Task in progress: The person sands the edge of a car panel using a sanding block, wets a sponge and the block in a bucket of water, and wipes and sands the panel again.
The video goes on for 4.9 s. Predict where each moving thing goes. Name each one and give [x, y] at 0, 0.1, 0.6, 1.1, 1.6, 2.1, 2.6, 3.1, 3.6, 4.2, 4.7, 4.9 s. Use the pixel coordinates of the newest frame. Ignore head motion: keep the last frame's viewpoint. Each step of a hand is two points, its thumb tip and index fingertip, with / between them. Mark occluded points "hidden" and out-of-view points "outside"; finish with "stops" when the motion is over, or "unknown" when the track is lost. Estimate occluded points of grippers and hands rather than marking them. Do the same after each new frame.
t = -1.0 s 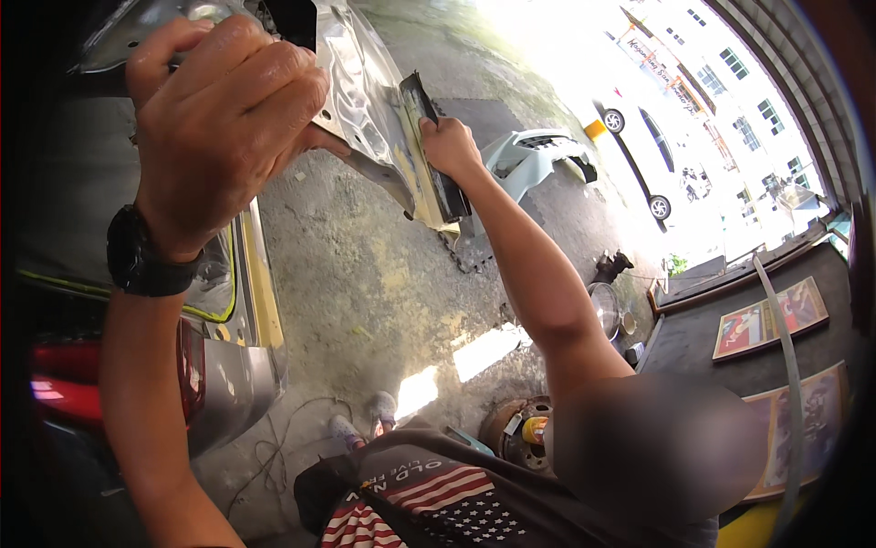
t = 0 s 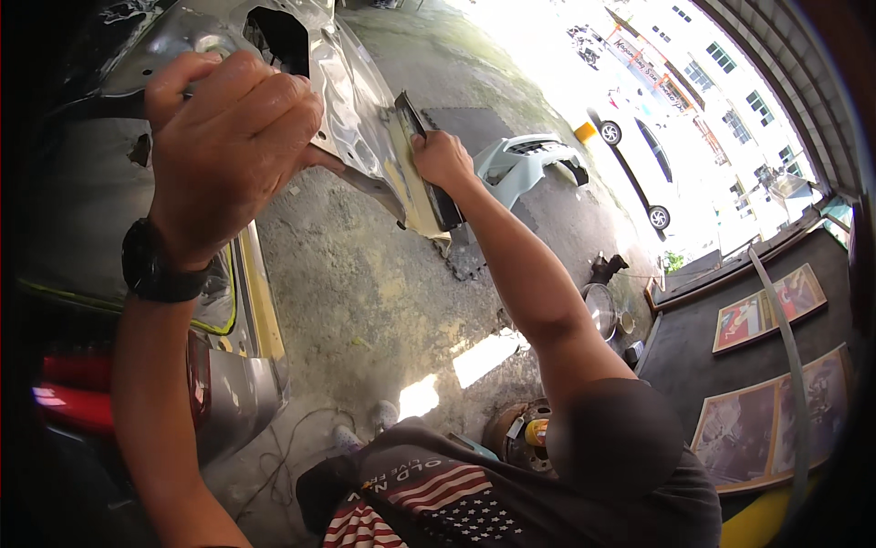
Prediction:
long black sanding block: [430, 162] [434, 164] hidden hidden hidden [430, 151] [416, 148] [417, 149] [420, 150] [421, 193] [426, 202] [426, 189]
silver car trunk lid with yellow filler: [328, 75] [325, 88] [345, 199] [347, 211] [353, 191] [227, 38] [286, 54] [299, 47] [312, 51] [328, 63] [300, 60] [299, 57]
left hand: [323, 149]/[311, 116] [324, 150]/[310, 118] [337, 121]/[334, 114] [346, 94]/[344, 95] [343, 84]/[340, 95] [333, 121]/[329, 119] [326, 150]/[314, 127] [327, 144]/[317, 109] [326, 147]/[312, 106] stops
right hand: [420, 149]/[426, 163] [421, 150]/[427, 163] [436, 156]/[442, 156] [454, 144]/[457, 139] [439, 144]/[443, 136] [419, 136]/[424, 147] [409, 137]/[416, 151] [408, 134]/[413, 151] [412, 139]/[415, 155] [414, 162]/[414, 178] [416, 165]/[417, 185] [415, 161]/[422, 182]

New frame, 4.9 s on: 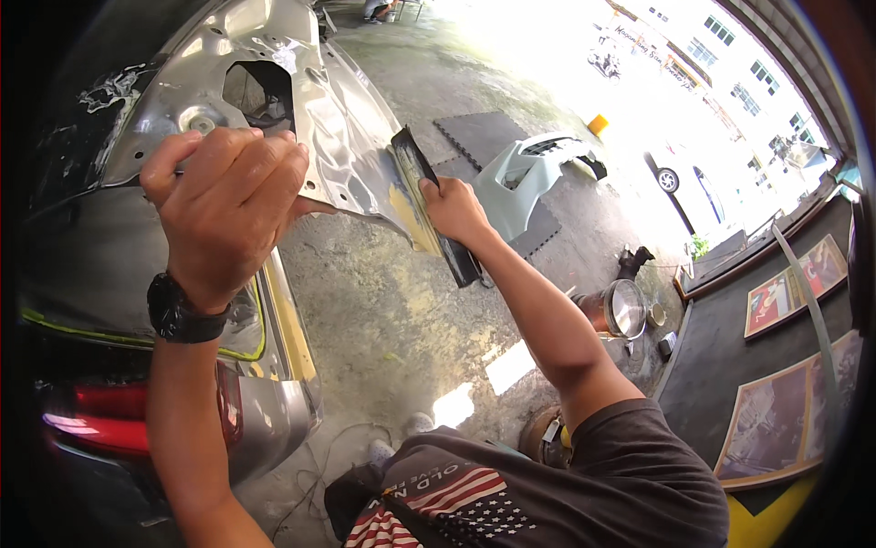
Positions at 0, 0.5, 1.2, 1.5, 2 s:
long black sanding block: [435, 207] [434, 188] [540, 455] [555, 440] [569, 389]
silver car trunk lid with yellow filler: [281, 110] [295, 117] [318, 94] [297, 84] [288, 88]
left hand: [314, 186]/[298, 156] [313, 190]/[294, 160] [368, 261]/[331, 177] [453, 301]/[422, 238] [429, 223]/[370, 175]
right hand: [422, 181]/[432, 200] [423, 172]/[429, 183] [540, 443]/[541, 451] [542, 433]/[539, 441] [569, 378]/[564, 389]

